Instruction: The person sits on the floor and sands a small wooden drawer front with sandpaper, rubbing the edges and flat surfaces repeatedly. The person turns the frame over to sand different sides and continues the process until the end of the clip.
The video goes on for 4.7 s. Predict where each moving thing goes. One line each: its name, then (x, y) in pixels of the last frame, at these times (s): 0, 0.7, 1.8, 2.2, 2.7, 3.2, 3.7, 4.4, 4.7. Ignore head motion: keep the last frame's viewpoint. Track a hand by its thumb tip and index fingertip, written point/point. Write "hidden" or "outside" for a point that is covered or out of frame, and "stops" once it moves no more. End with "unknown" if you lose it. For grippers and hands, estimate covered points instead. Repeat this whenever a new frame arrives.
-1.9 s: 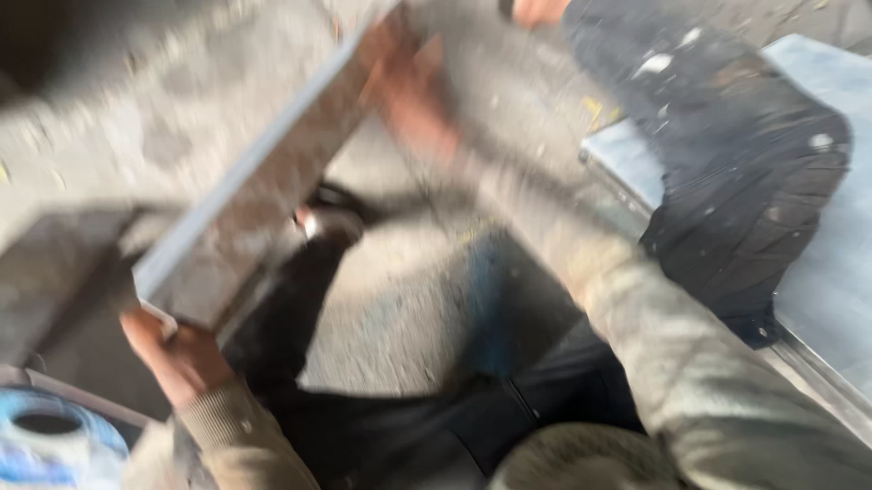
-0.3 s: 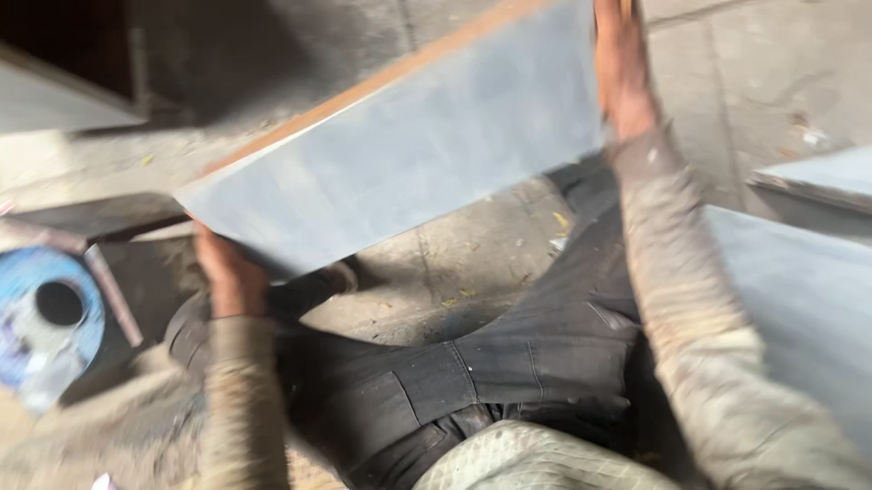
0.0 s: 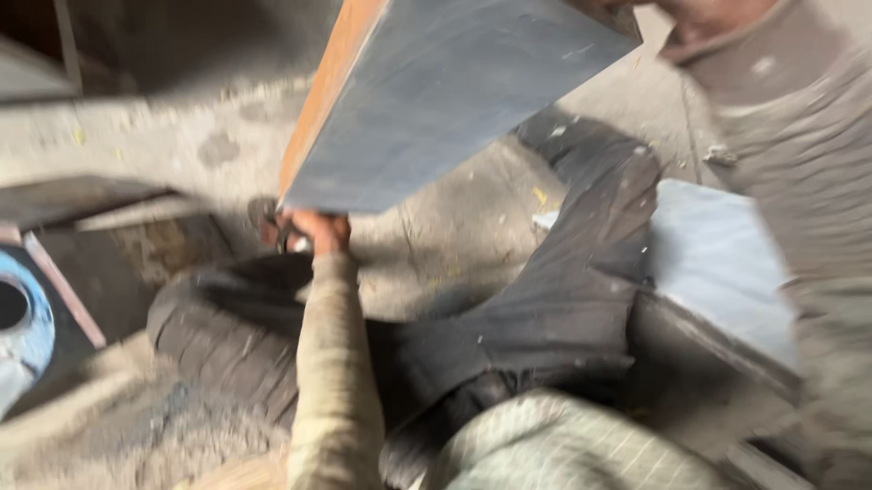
grey box-shaped drawer panel with two metal studs: (436, 102) (426, 125) (431, 107) (438, 112) (436, 107) (430, 117) (430, 108) (426, 125) (438, 107)
folded orange-brown sandpaper: hidden (385, 139) (489, 115) (468, 148) (471, 149) (462, 177) (421, 188) (470, 46) (535, 35)
left hand: (284, 202)/(306, 173) (375, 143)/(375, 126) (425, 120)/(393, 103) (417, 113)/(420, 115) (421, 116)/(420, 115) (412, 108)/(410, 108) (405, 102)/(407, 100) (399, 107)/(398, 90) (426, 113)/(423, 74)
right hand: (497, 27)/outside (398, 129)/(363, 113) (496, 139)/(480, 87) (466, 172)/(432, 120) (482, 134)/(453, 113) (473, 181)/(429, 157) (429, 199)/(392, 164) (488, 79)/(448, 45) (487, 41)/(487, 58)

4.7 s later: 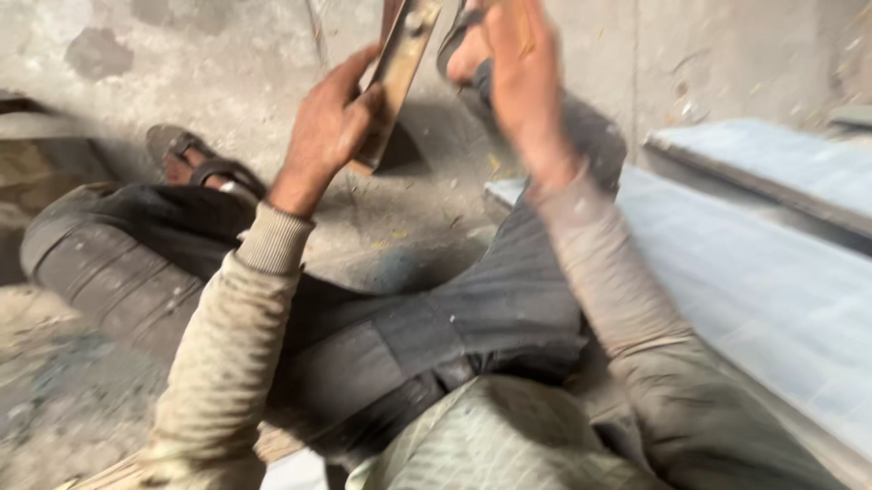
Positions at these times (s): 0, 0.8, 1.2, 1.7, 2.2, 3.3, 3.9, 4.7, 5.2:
grey box-shaped drawer panel with two metal studs: (395, 82) (356, 74) (242, 6) (322, 73) (355, 87) (346, 88) (349, 91) stops
folded orange-brown sandpaper: (518, 27) (497, 24) (485, 53) (413, 151) (420, 142) (483, 130) (463, 115) (443, 123) (419, 132)
left hand: (382, 86)/(380, 37) (344, 42)/(297, 19) (302, 14)/(217, 8) (348, 142)/(379, 120) (336, 148)/(398, 130) (337, 154)/(391, 135) (338, 150)/(398, 128) (349, 143)/(414, 120) (341, 144)/(401, 117)
right hand: (466, 20)/(460, 38) (470, 25)/outside (478, 78)/(485, 20) (434, 170)/(393, 121) (434, 166)/(398, 128) (493, 160)/(474, 109) (468, 147)/(455, 97) (441, 137)/(446, 92) (438, 135)/(408, 112)

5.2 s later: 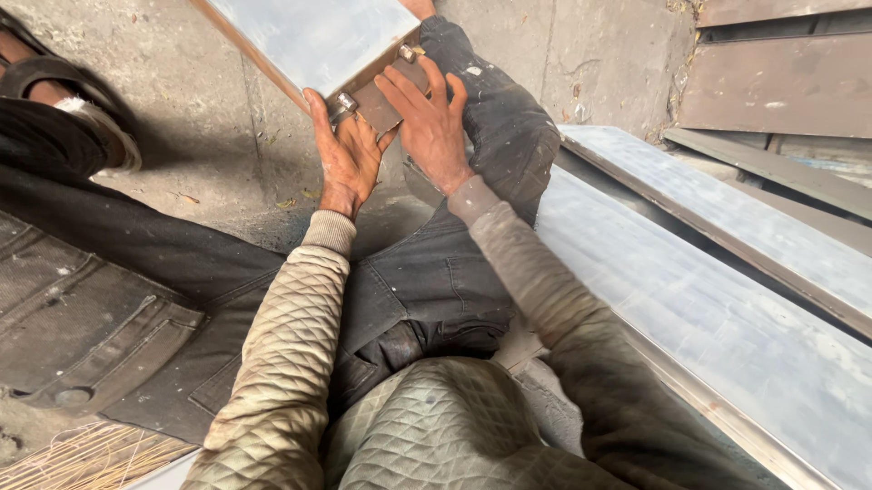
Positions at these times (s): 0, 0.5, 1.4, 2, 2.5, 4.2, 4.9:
grey box-shaped drawer panel with two metal studs: (311, 44) (313, 43) (325, 42) (272, 13) outside outside outside
folded orange-brown sandpaper: (388, 102) (393, 92) (375, 126) (471, 73) (452, 71) outside (392, 68)
left hand: (302, 101)/(364, 81) (304, 100)/(364, 99) (316, 101)/(358, 90) (312, 65)/(313, 58) outside outside outside
right hand: (407, 110)/(381, 78) (415, 106)/(393, 84) (415, 114)/(385, 100) (471, 89)/(473, 61) (453, 86)/(470, 72) outside (431, 93)/(394, 58)

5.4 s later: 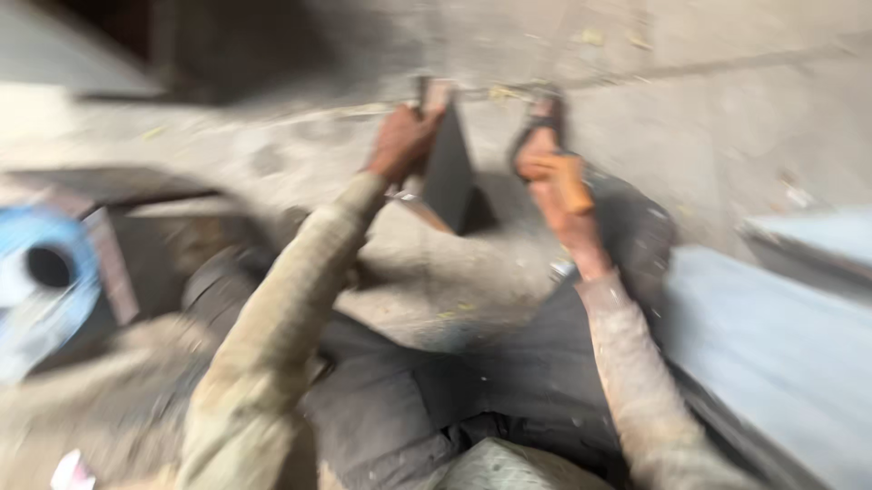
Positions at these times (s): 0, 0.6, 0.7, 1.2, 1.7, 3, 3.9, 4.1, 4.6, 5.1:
grey box-shaped drawer panel with two metal studs: (436, 161) (318, 255) (294, 275) (148, 391) (242, 400) (235, 373) stops
folded orange-brown sandpaper: (570, 184) (564, 172) (564, 170) (560, 161) (552, 165) (538, 224) (578, 229) (579, 230) (557, 232) (500, 214)
thin dark brown panel: (163, 252) (163, 252) (163, 252) (163, 252) (163, 252) (163, 252) (237, 64) (327, 52) (460, 210) (471, 217)
left hand: (451, 113)/(432, 135) (123, 254)/(152, 251) (17, 327)/(56, 317) outside/(19, 406) (171, 448)/(176, 430) (174, 241)/(95, 230) (233, 117)/(198, 125) (343, 95)/(318, 82) (456, 220)/(444, 206) (476, 223)/(452, 207)
right hand: (534, 192)/(535, 171) (540, 171)/(535, 154) (541, 170)/(533, 157) (539, 166)/(536, 147) (525, 175)/(524, 154) (551, 242)/(556, 225) (599, 231)/(598, 207) (567, 241)/(592, 212) (560, 244)/(570, 236) (498, 237)/(499, 192)

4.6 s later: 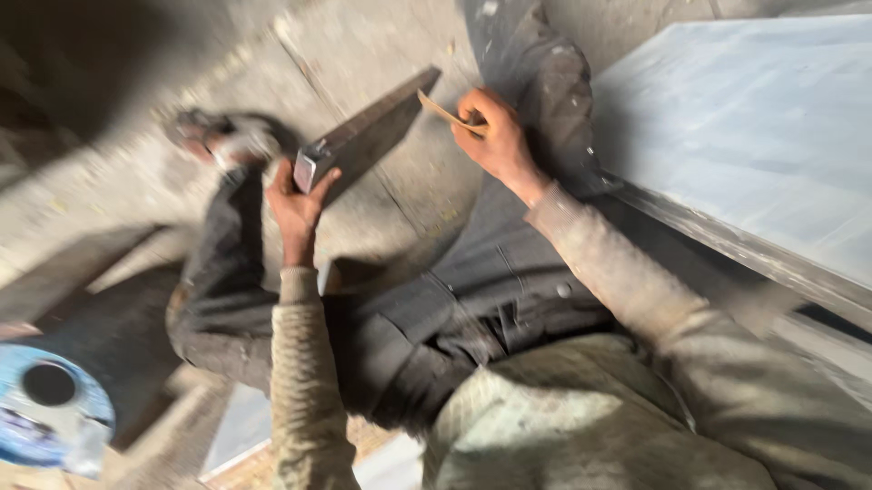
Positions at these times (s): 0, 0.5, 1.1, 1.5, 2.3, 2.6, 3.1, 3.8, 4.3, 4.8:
folded orange-brown sandpaper: (450, 114) (389, 125) (356, 146) (421, 62) (443, 82) (401, 89) (387, 111) (470, 96) (397, 124) (405, 90)
thin dark brown panel: (365, 131) (383, 131) (387, 150) (393, 152) (398, 174) (390, 163) (379, 137) (427, 111) (392, 110) (386, 94)
left hand: (342, 168)/(322, 160) (368, 153)/(333, 154) (354, 153)/(331, 169) (351, 159)/(330, 168) (353, 164)/(326, 171) (355, 159)/(329, 176) (360, 152)/(335, 165) (409, 132)/(384, 98) (392, 146)/(376, 111) (383, 140)/(366, 109)
right hand: (460, 125)/(465, 111) (404, 148)/(370, 103) (400, 142)/(361, 119) (404, 102)/(367, 69) (434, 96)/(412, 68) (402, 126)/(374, 100) (424, 143)/(388, 113) (472, 123)/(459, 81) (423, 133)/(382, 114) (429, 148)/(384, 139)

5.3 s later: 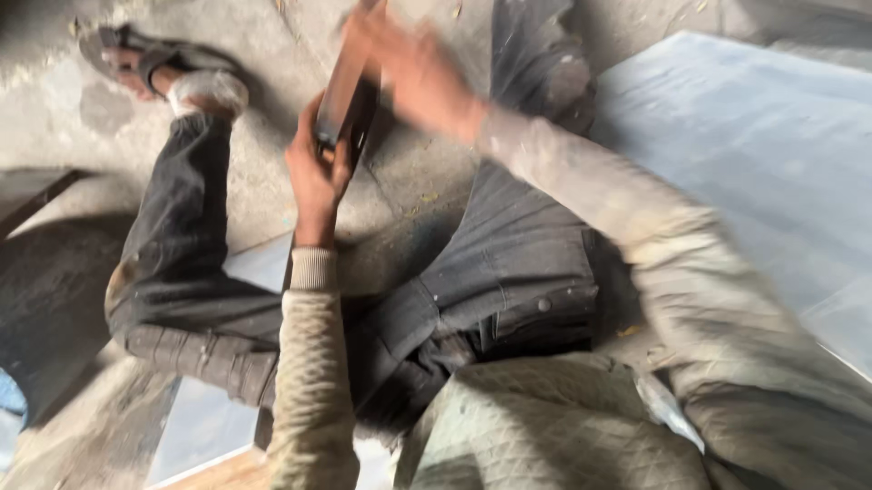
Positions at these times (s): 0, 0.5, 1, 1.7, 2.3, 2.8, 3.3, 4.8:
folded orange-brown sandpaper: (375, 34) (423, 45) (458, 53) (337, 158) (333, 137) (330, 120) (393, 94) (358, 59)
thin dark brown panel: (352, 84) (353, 94) (380, 141) (353, 104) (325, 102) (300, 112) (298, 109) (308, 105)
left hand: (337, 147)/(320, 109) (339, 156)/(321, 120) (397, 158)/(383, 118) (327, 177)/(309, 152) (304, 160)/(278, 136) (299, 152)/(278, 137) (293, 152)/(275, 138) (297, 151)/(283, 145)
right hand: (394, 93)/(331, 71) (439, 29)/outside (467, 63)/(455, 37) (375, 150)/(328, 132) (360, 140)/(344, 130) (362, 135)/(323, 110) (396, 113)/(380, 81) (376, 69)/(350, 51)

